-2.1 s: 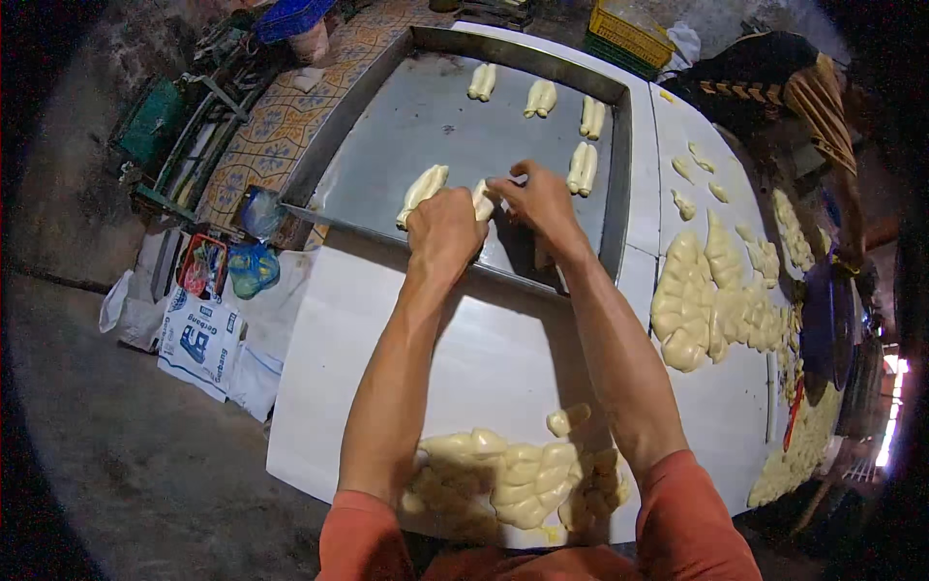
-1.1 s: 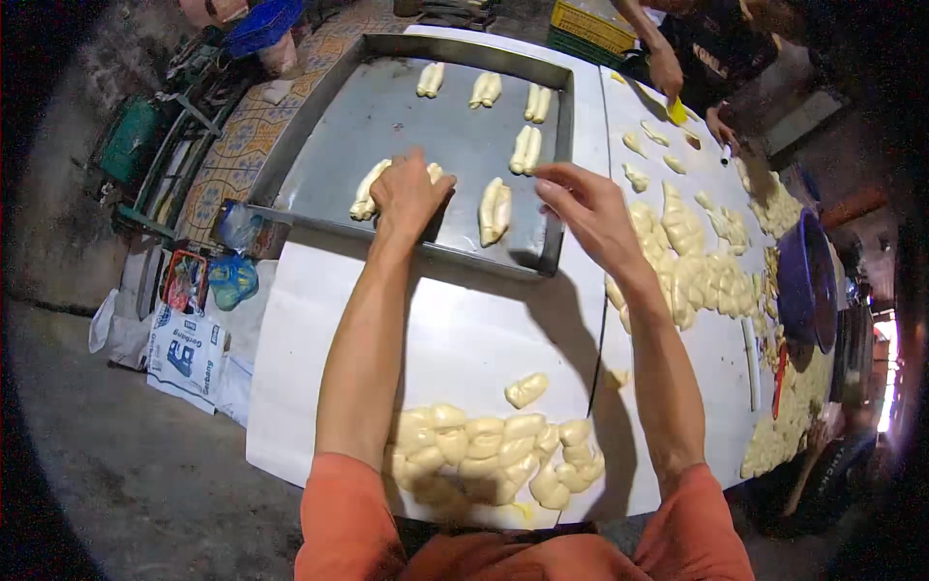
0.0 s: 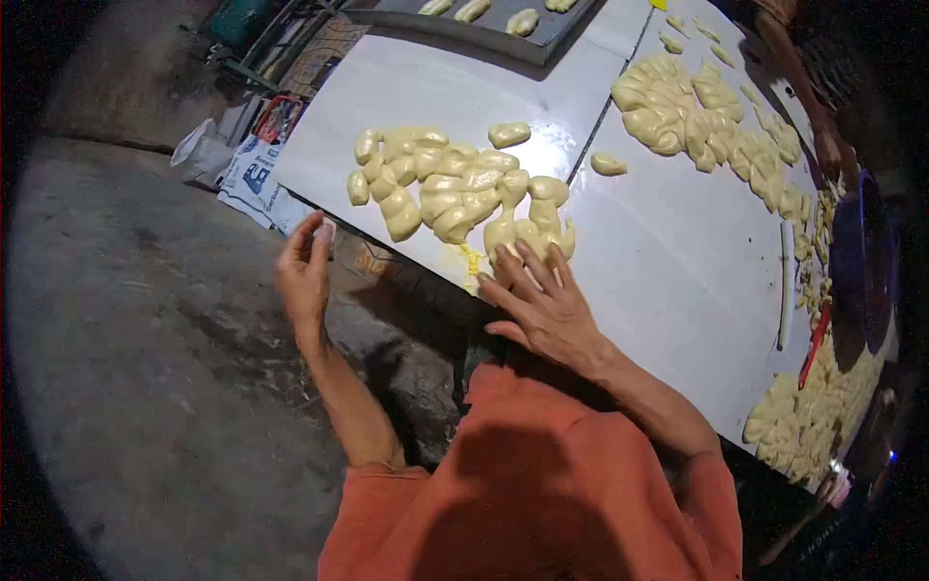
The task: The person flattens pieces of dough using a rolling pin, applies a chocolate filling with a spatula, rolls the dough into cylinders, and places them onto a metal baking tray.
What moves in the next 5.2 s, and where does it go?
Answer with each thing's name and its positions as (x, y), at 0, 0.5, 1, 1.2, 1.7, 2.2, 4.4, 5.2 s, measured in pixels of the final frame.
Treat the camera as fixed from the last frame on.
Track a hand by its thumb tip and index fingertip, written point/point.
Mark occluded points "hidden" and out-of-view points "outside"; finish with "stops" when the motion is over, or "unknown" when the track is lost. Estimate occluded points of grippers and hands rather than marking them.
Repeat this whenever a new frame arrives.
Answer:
pale dough piece: hidden hidden hidden hidden hidden (552, 201) (689, 287) (689, 287)
white rolling pin: (787, 285) (787, 285) (787, 285) (787, 285) (787, 285) (787, 285) (732, 296) (708, 263)
left hand: (319, 227)/(312, 214) (340, 239)/(332, 222) (471, 184)/(473, 160) (511, 207)/(513, 182) (498, 183)/(494, 160) (532, 216)/(521, 166) (636, 351)/(649, 296) (667, 238)/(681, 192)
right hand: (491, 329)/(484, 280) (671, 354)/(706, 329) (693, 336)/(734, 334) (608, 311)/(651, 273) (647, 190)/(658, 176) (554, 211)/(554, 185) (731, 318)/(745, 294) (694, 300)/(702, 270)

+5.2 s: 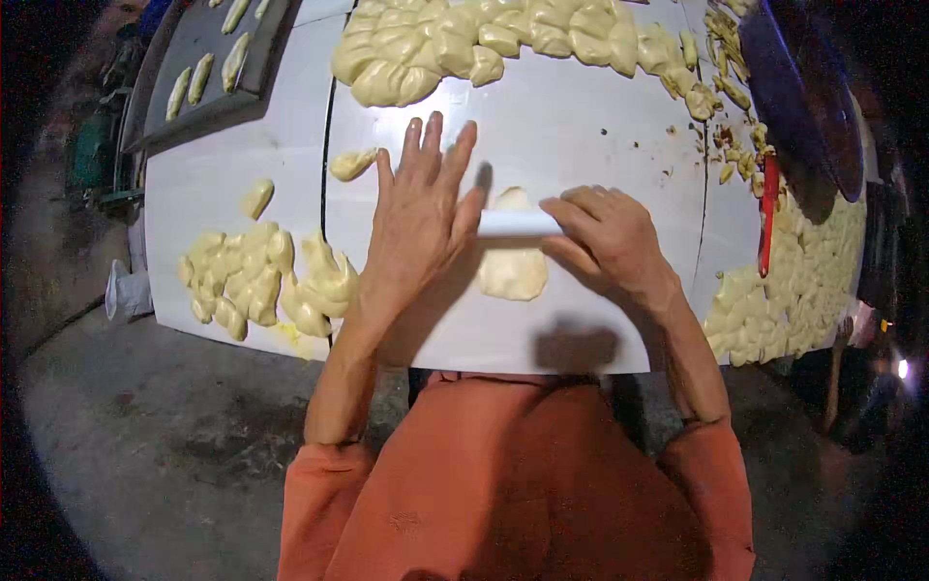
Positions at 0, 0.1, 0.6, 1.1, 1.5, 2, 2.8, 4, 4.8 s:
pale dough piece: hidden hidden hidden hidden hidden hidden (338, 280) (617, 260) (609, 258)
white rolling pin: (511, 222) (513, 255) (508, 321) (506, 248) (487, 171) (580, 128) (592, 130) stops
left hand: (473, 193)/(461, 129) (482, 221)/(474, 157) (496, 333)/(471, 284) (468, 221)/(439, 174) (448, 86)/(423, 41) (511, 237)/(486, 173) (356, 302)/(285, 277) (464, 296)/(447, 250) (608, 337)/(598, 271)
right hand: (546, 248)/(542, 205) (539, 274)/(533, 219) (551, 326)/(535, 300) (530, 218)/(529, 168) (501, 103)/(513, 51) (545, 197)/(545, 137) (351, 274)/(338, 255) (613, 267)/(610, 243) (604, 307)/(609, 231)

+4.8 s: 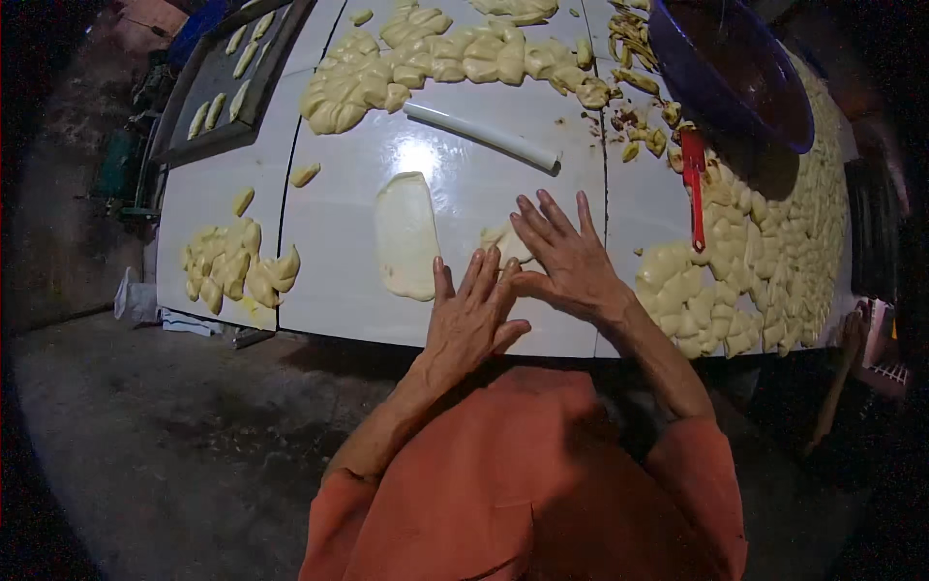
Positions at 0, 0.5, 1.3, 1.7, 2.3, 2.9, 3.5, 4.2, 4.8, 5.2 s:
white rolling pin: (483, 135) (483, 135) (476, 130) (510, 247) (506, 197) (514, 294) (510, 219) (555, 134) (563, 139) (563, 139)
red spatula: (695, 182) (695, 182) (695, 182) (695, 182) (695, 182) (695, 182) (695, 182) (695, 182) (694, 175) (762, 150)
left hand: (526, 327)/(504, 259) (527, 306)/(507, 240) (513, 290)/(490, 229) (491, 266)/(465, 218) (494, 182)/(467, 124) (515, 316)/(495, 262) (478, 173)/(457, 136) (502, 261)/(494, 210) (509, 312)/(488, 250) (505, 252)/(469, 197)
right hand: (510, 292)/(512, 222) (499, 287)/(497, 223) (506, 155)/(504, 126) (545, 255)/(543, 212) (537, 223)/(533, 189) (553, 302)/(543, 271) (532, 170)/(542, 129) (536, 238)/(531, 186) (691, 194)/(705, 179) (756, 164)/(760, 155)

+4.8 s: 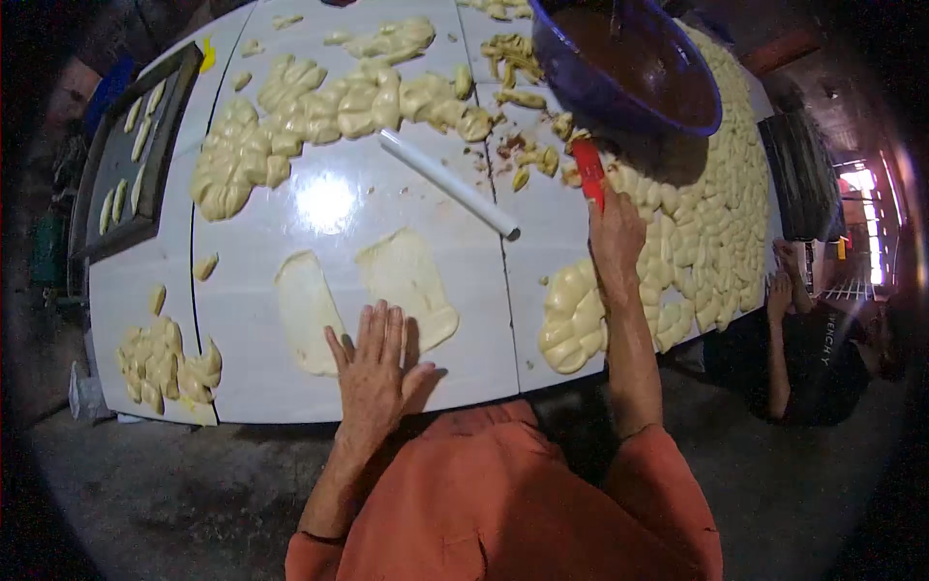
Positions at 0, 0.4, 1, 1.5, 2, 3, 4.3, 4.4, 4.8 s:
red spatula: (592, 183) (662, 144) (615, 92) (641, 97) (542, 226) (490, 310) (633, 101) (633, 98) (551, 187)
left hand: (426, 365)/(391, 311) (408, 309)/(362, 261) (345, 357)/(298, 325) (316, 365)/(275, 350) (313, 358)/(272, 341) (336, 366)/(302, 337) (296, 375)/(262, 364) (298, 373)/(264, 362) (315, 367)/(280, 345)
right hand: (592, 203)/(605, 183) (658, 159)/(662, 147) (616, 97)/(618, 91) (645, 96)/(641, 98) (552, 232)/(542, 211) (490, 324)/(499, 300) (638, 96)/(636, 101) (642, 91)/(639, 98) (533, 193)/(529, 186)

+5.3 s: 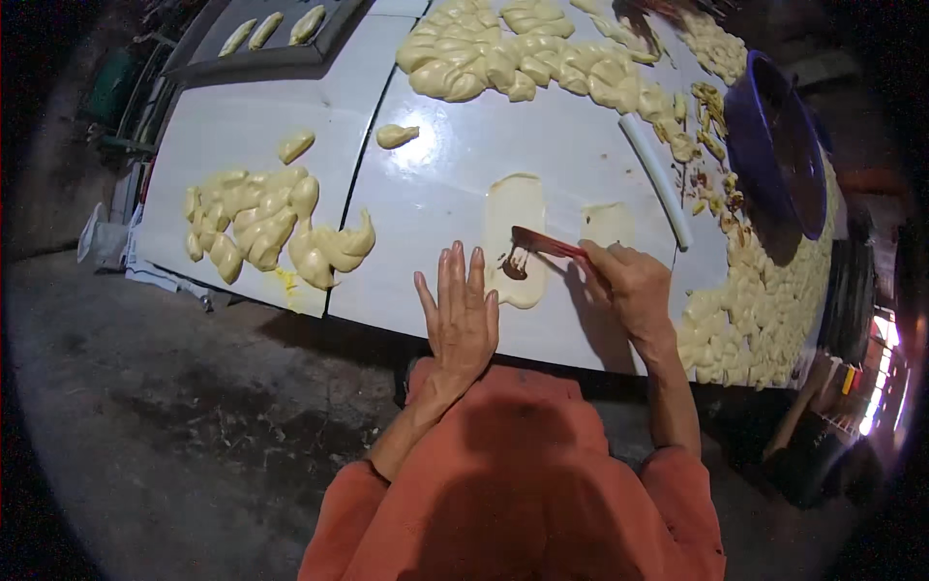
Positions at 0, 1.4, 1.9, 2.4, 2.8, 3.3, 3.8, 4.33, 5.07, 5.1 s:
pale dough piece: (607, 229) (607, 229) (607, 229) (607, 229) (607, 229) (607, 229) (607, 229) (607, 254) (604, 245) (604, 244)
red spatula: (565, 250) (795, 230) (718, 225) (723, 248) stops
banana slice: hidden hidden hidden (691, 113) (690, 107) (621, 264) (606, 284) hidden hidden hidden
left hand: (491, 296)/(472, 252) (454, 288)/(426, 251) (455, 293)/(426, 258) (453, 302)/(425, 274) (456, 304)/(432, 274) (463, 293)/(441, 260) (559, 324)/(563, 307) (573, 273)/(568, 262) stops
right hand: (580, 270)/(585, 253) (798, 248)/(798, 245) (723, 216)/(736, 211) (682, 112)/(689, 115) (687, 110)/(691, 107) (634, 267)/(630, 254) (623, 304)/(622, 291) (631, 271)/(629, 265) (616, 261)/(616, 253) (619, 257)/(619, 248)

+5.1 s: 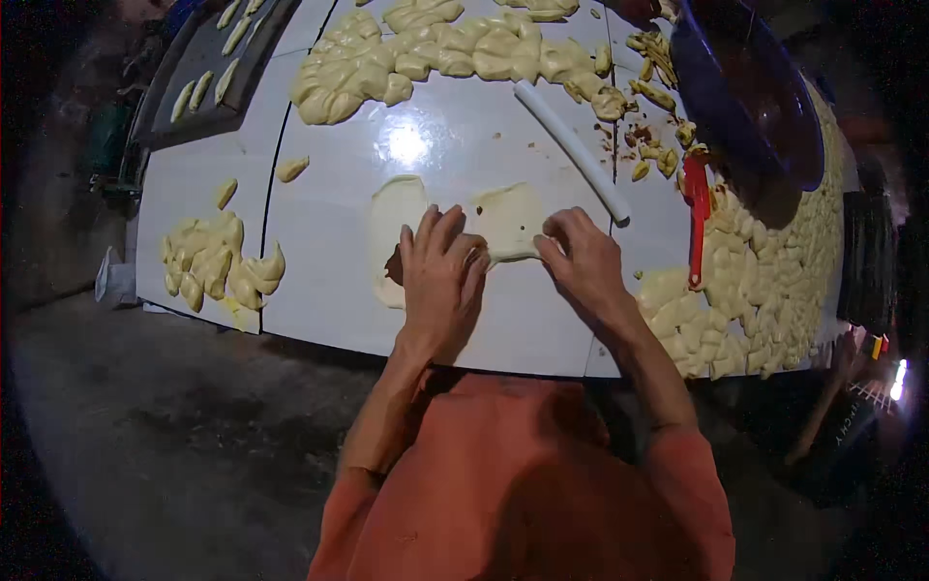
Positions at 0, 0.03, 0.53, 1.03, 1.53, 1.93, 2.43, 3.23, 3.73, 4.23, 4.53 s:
pale dough piece: (509, 232) (509, 232) (515, 226) (511, 219) (505, 210) (506, 198) (503, 185) (531, 239) stops
banana slice: hidden hidden hidden hidden hidden hidden hidden (649, 76) (635, 87) (511, 181) (522, 182)
left hand: (490, 264)/(487, 254) (487, 262)/(484, 252) (486, 253)/(483, 239) (484, 246)/(483, 230) (482, 235)/(485, 219) (479, 225)/(483, 202) (487, 204)/(488, 184) (452, 266)/(448, 236) (439, 254)/(435, 227) (489, 193)/(490, 171) (498, 177)/(497, 158)
right hand: (538, 248)/(541, 238) (541, 242)/(544, 232) (548, 224)/(551, 215) (538, 230)/(544, 216) (530, 234)/(528, 206) (534, 221)/(527, 190) (523, 200)/(522, 181) (641, 78)/(658, 85) (644, 95)/(649, 97) (537, 193)/(548, 196) (689, 217)/(708, 205)

